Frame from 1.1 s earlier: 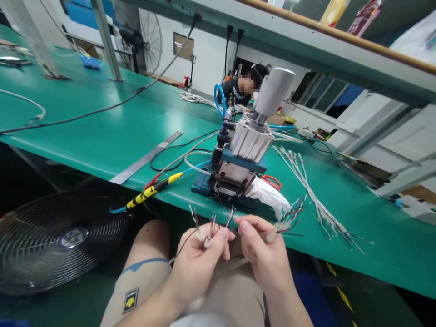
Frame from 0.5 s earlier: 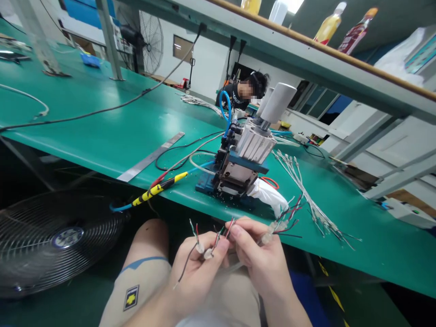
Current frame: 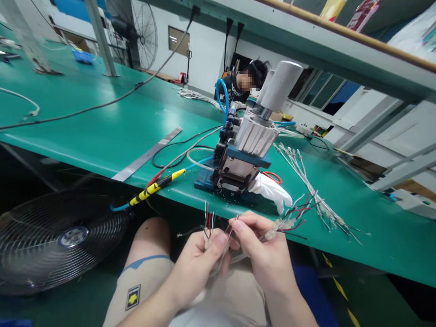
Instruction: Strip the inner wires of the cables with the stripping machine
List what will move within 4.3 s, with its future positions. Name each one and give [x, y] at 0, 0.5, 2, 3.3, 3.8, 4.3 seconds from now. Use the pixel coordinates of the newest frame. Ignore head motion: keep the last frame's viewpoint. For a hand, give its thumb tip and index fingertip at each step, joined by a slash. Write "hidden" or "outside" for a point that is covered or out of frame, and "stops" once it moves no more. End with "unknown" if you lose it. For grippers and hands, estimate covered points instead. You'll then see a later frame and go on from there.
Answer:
bunch of grey cables with coloured wires: [208, 243] [208, 243] [205, 235] [208, 190] [205, 236] [198, 237]
bunch of grey cables with coloured wires: [272, 233] [273, 233] [270, 222] [276, 213] [271, 218] [306, 212]
left hand: [226, 233]/[229, 260] [232, 237]/[234, 264] [231, 228]/[232, 258] [226, 183]/[232, 198] [233, 229]/[239, 252] [225, 223]/[231, 246]
right hand: [233, 222]/[231, 228] [233, 226]/[230, 230] [236, 214]/[234, 223] [249, 200]/[244, 203] [243, 220]/[240, 221] [278, 196]/[280, 204]

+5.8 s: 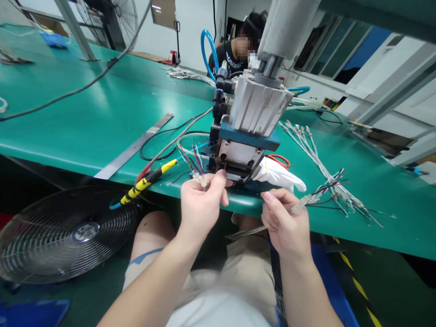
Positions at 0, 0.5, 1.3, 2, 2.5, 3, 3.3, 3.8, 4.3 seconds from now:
bunch of grey cables with coloured wires: [202, 182] [202, 181] [203, 183] [199, 257] [197, 246] [205, 244] [220, 247] [206, 236] [198, 235]
bunch of grey cables with coloured wires: [300, 205] [300, 205] [301, 204] [279, 232] [286, 238] [290, 236] [288, 237] [247, 224] [269, 240]
left hand: [222, 172]/[227, 198] [222, 171]/[227, 197] [222, 174]/[227, 200] [229, 235]/[226, 270] [231, 236]/[239, 260] [241, 244]/[236, 271] [241, 246]/[235, 259] [244, 235]/[239, 224] [234, 226]/[231, 231]
right hand: [264, 192]/[267, 199] [264, 192]/[267, 199] [263, 192]/[266, 199] [234, 226]/[233, 232] [234, 232]/[233, 238] [237, 229]/[236, 237] [237, 227]/[235, 236] [228, 230]/[222, 220] [241, 224]/[218, 222]

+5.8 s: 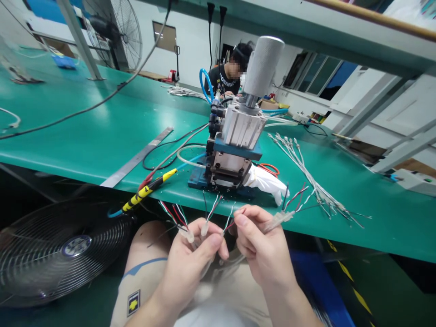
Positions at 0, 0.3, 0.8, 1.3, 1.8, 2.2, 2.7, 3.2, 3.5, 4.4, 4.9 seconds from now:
bunch of grey cables with coloured wires: [192, 237] [191, 243] [192, 239] [192, 243] [191, 244] [188, 242] [192, 244] [197, 256] [196, 254] [192, 244] [194, 240]
bunch of grey cables with coloured wires: [277, 221] [293, 248] [282, 228] [300, 242] [286, 236] [278, 237] [307, 247] [289, 255] [288, 252] [282, 237] [280, 229]
left hand: [221, 233]/[220, 237] [230, 238]/[220, 244] [225, 231]/[219, 235] [228, 234]/[219, 240] [229, 234]/[216, 239] [225, 232]/[213, 236] [228, 239]/[219, 242] [232, 237]/[221, 253] [228, 237]/[220, 248] [223, 230]/[214, 236] [225, 232]/[226, 231]
right hand: [239, 216]/[241, 215] [234, 229]/[237, 230] [240, 218]/[231, 218] [242, 216]/[236, 219] [233, 223]/[234, 219] [229, 225]/[229, 233] [259, 215]/[259, 218] [231, 235]/[233, 237] [237, 227]/[231, 236] unknown

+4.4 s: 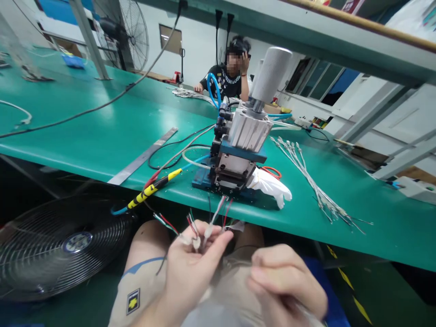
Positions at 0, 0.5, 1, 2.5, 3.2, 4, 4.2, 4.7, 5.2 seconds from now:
bunch of grey cables with coloured wires: [286, 238] [284, 230] [297, 247] [277, 234] [271, 227] [264, 240] [264, 247] [274, 256] [272, 231]
left hand: [227, 229]/[218, 235] [229, 231]/[229, 231] [224, 228]/[225, 236] [222, 230]/[224, 231] [223, 233]/[223, 236] [230, 236]/[222, 243] [221, 222]/[218, 246] [224, 229]/[212, 251] [231, 228]/[216, 242]

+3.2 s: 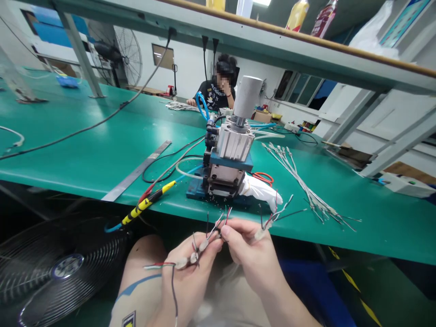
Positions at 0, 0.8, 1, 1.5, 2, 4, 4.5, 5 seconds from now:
bunch of grey cables with coloured wires: [193, 258] [197, 260] [185, 255] [188, 248] [185, 249] hidden [184, 245] [180, 243]
bunch of grey cables with coloured wires: [261, 233] [255, 246] [255, 252] [265, 261] [262, 236] [263, 232] [259, 216] [256, 215]
left hand: [217, 242]/[218, 245] [224, 245]/[218, 253] [214, 231]/[213, 257] [218, 238]/[208, 262] [224, 236]/[211, 252] unknown
right hand: [220, 227]/[217, 227] [223, 226]/[216, 233] [222, 234]/[214, 233] [222, 238]/[217, 245] [222, 227]/[219, 234] [219, 227]/[231, 242] [221, 216]/[227, 233] [214, 220]/[218, 230]

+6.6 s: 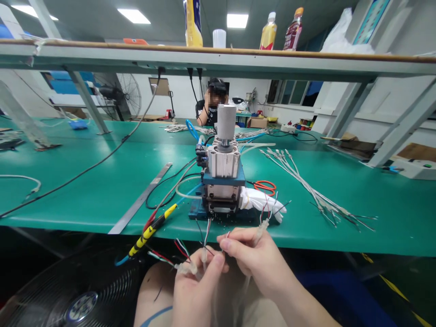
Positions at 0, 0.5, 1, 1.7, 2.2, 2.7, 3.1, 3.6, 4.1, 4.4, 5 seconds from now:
bunch of grey cables with coloured wires: [191, 267] [196, 279] [195, 278] [190, 255] [195, 226] [197, 220] [197, 218] [198, 218] [197, 218] [197, 218] [200, 230]
bunch of grey cables with coloured wires: [260, 232] hidden hidden [258, 230] [273, 225] stops
left hand: [226, 252]/[221, 265] [218, 273]/[210, 274] [226, 262]/[213, 280] [216, 236]/[218, 252] [214, 213]/[212, 226] [216, 209]/[211, 219] [216, 210]/[213, 220] [217, 210]/[214, 218] [216, 210]/[212, 219] [215, 209]/[212, 219] [219, 218]/[216, 232]

